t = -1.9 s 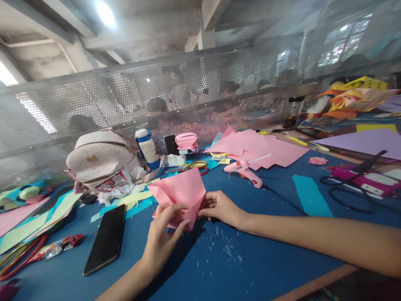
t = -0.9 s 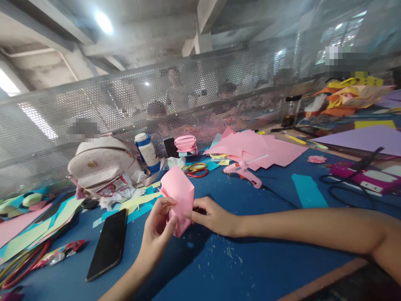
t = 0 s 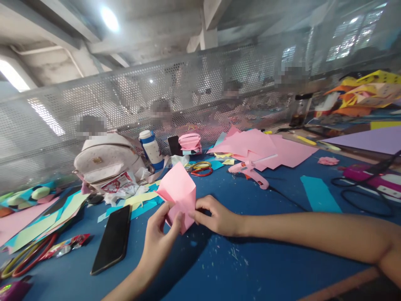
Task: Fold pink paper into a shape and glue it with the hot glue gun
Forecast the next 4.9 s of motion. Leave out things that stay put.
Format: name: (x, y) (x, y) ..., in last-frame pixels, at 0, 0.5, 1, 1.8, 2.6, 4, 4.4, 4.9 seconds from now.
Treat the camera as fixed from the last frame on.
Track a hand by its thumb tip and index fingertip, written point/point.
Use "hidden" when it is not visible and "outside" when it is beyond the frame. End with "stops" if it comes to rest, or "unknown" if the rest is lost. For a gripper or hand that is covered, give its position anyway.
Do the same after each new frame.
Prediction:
folded pink paper box: (179, 196) (170, 191) (185, 193) (176, 204) (177, 210) (178, 170) stops
left hand: (181, 211)/(181, 218) (177, 203)/(176, 208) (184, 181)/(184, 164) (176, 180)/(182, 170) (178, 177)/(177, 185) (174, 174)/(173, 170) (172, 174)/(172, 169) (173, 174)/(172, 174)
right hand: (187, 215)/(199, 225) (186, 196)/(194, 200) (192, 185)/(196, 189) (192, 184)/(194, 188) (192, 188)/(196, 192) (207, 164)/(197, 158) (206, 168)/(196, 167) (208, 173)/(199, 179)

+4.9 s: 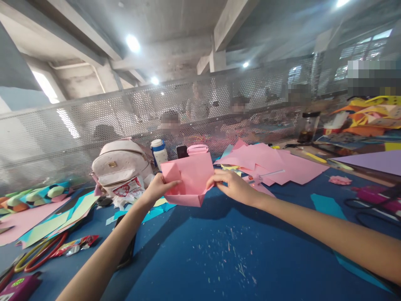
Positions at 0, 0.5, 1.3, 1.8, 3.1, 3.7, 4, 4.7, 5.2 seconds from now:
folded pink paper box: (188, 180) (192, 182) (187, 175) (187, 174) (195, 189) (196, 191) (197, 187) (191, 182) (191, 185)
right hand: (217, 184)/(208, 189) (215, 195)/(202, 195) (214, 185)/(204, 175) (210, 177)/(209, 171) (206, 184)/(211, 183) (208, 187)/(208, 180) (208, 195)/(210, 190) (208, 183)/(218, 188) (206, 186)/(212, 187)

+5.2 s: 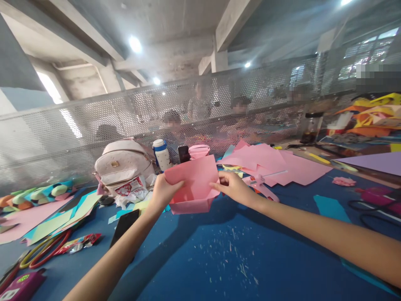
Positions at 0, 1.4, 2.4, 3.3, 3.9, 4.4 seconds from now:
folded pink paper box: (193, 185) (199, 224) (207, 235) (214, 242) (213, 256) (211, 255)
left hand: (185, 180)/(182, 171) (195, 202)/(193, 198) (195, 220)/(198, 226) (204, 247)/(211, 239) (198, 254)/(206, 240) (195, 261)/(210, 237)
right hand: (208, 186)/(214, 187) (214, 210)/(203, 194) (218, 206)/(207, 208) (201, 207)/(202, 212) (198, 216)/(197, 221) (199, 215)/(200, 220)

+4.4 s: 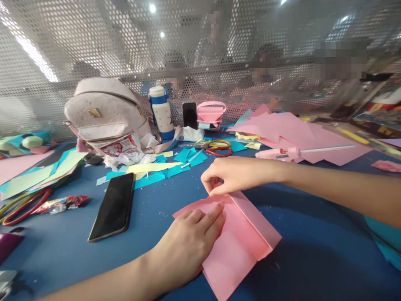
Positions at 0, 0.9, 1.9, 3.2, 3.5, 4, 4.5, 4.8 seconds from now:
folded pink paper box: (231, 240) (232, 238) (232, 243) (226, 241) (208, 203) (204, 217) (201, 231) (194, 208)
left hand: (206, 240)/(225, 216) (206, 242)/(226, 216) (208, 213)/(217, 215) (201, 204)/(200, 190) (193, 180)/(194, 180) (194, 192)/(197, 192) (193, 196)/(188, 202) (171, 155)/(190, 165)
right hand: (216, 192)/(216, 197) (220, 195)/(219, 199) (235, 209)/(220, 201) (224, 195)/(225, 195) (229, 175)/(230, 176) (229, 181)/(224, 192) (215, 212)/(211, 198) (207, 202)/(214, 197)

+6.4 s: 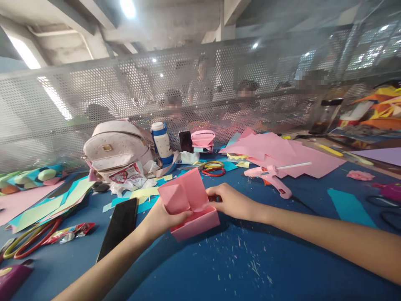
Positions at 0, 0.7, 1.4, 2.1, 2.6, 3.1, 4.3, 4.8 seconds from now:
folded pink paper box: (189, 205) (182, 207) (185, 208) (178, 200) (173, 197) (183, 206) (179, 259) (179, 218)
left hand: (194, 208)/(189, 193) (188, 201)/(181, 189) (188, 202)/(181, 190) (180, 196)/(175, 186) (175, 193)/(168, 188) (188, 208)/(184, 197) (187, 240)/(192, 227) (185, 216)/(185, 199)
right hand: (204, 206)/(201, 210) (200, 208)/(203, 209) (208, 200)/(206, 202) (198, 192)/(197, 193) (206, 218)/(188, 201) (208, 222)/(195, 202) (207, 282)/(207, 268) (203, 229)/(200, 225)

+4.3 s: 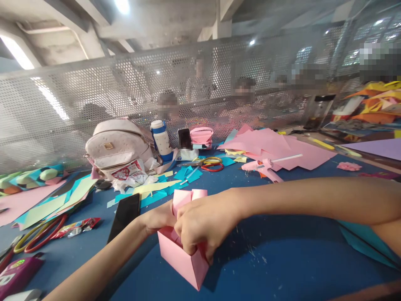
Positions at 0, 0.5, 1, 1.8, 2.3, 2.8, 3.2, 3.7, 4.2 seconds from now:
folded pink paper box: (183, 242) (181, 208) (191, 205) (189, 202) (193, 195) (193, 179) (198, 188) (190, 182) (196, 205)
left hand: (189, 227)/(193, 216) (186, 206)/(186, 191) (191, 202)/(190, 191) (191, 200)/(186, 188) (183, 182)/(184, 179) (167, 179)/(167, 171) (199, 205)/(201, 196) (193, 198)/(193, 202) (201, 207)/(195, 210)
right hand: (208, 261)/(208, 247) (203, 217)/(201, 213) (205, 202)/(208, 202) (204, 197)/(198, 181) (208, 196)/(203, 192) (203, 191)/(201, 190) (199, 200)/(200, 202) (196, 189)/(190, 171) (197, 199)/(200, 197)

